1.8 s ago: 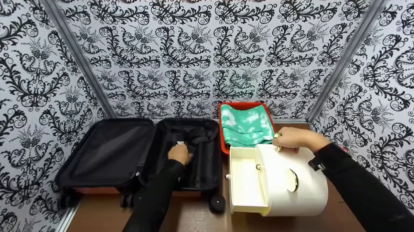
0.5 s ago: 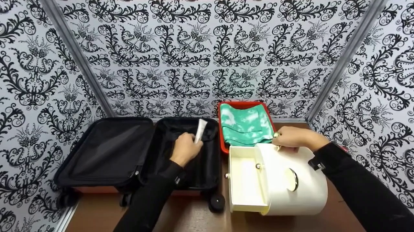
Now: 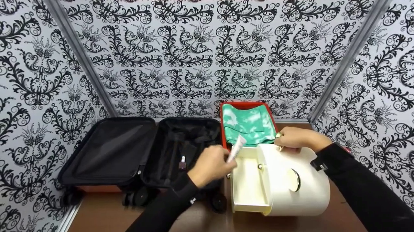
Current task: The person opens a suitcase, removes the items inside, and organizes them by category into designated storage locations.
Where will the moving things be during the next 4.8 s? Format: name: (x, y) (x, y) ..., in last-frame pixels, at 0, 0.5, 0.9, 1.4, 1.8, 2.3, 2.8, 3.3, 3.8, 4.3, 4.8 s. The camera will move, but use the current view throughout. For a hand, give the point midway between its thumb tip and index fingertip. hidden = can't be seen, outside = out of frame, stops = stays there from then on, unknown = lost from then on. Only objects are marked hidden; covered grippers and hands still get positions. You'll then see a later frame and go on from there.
pale cosmetic tube with black cap: (236, 150) (250, 170) (253, 172) (255, 171) (254, 172) (250, 180) (250, 180) (250, 180) (250, 180) hidden hidden
left hand: (233, 164) (243, 182) (248, 185) (251, 181) (248, 174) (232, 164) (229, 177) (232, 178) (241, 179) (254, 180) (256, 182)

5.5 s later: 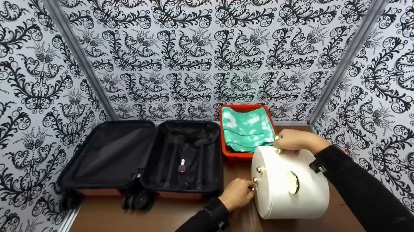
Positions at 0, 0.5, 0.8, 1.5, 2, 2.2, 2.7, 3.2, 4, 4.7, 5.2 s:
dark red nail polish bottle: (182, 167) (182, 167) (182, 167) (182, 167) (182, 167) (182, 167) (182, 167) hidden hidden (194, 148) (227, 152)
left hand: (255, 192) (256, 192) (253, 193) (233, 195) (227, 194) (227, 194) (214, 162) (191, 158) (185, 168) (196, 155) (231, 158)

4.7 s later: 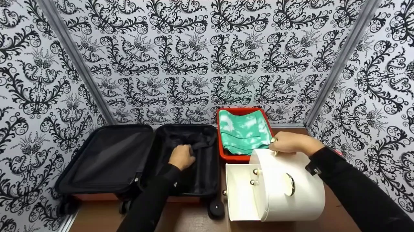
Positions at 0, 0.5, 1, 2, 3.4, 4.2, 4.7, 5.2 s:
dark red nail polish bottle: (191, 151) (224, 155) (244, 184) hidden (243, 198) hidden hidden hidden
left hand: (193, 158) (228, 161) (244, 188) (245, 196) (226, 198) (246, 196) (249, 196) (252, 193)

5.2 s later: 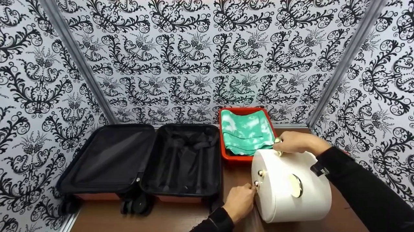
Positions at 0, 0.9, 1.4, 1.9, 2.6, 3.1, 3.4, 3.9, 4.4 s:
cream cosmetic organizer box with drawers: (292, 186) (291, 185) (291, 185) (299, 187) (309, 188) (310, 186) (313, 182) (315, 167) (315, 160)
left hand: (254, 194) (212, 197) (207, 198) stops
right hand: (280, 151) (281, 152) (282, 153) (290, 155) (302, 154) (305, 153) (308, 152) (310, 147) (307, 143)

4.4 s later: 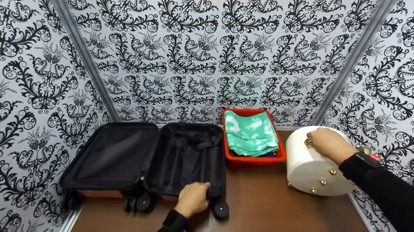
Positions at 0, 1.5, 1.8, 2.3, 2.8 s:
cream cosmetic organizer box with drawers: (320, 162) (309, 139) (308, 135) (305, 130) hidden
right hand: (312, 145) (310, 126) (307, 121) (304, 116) unknown

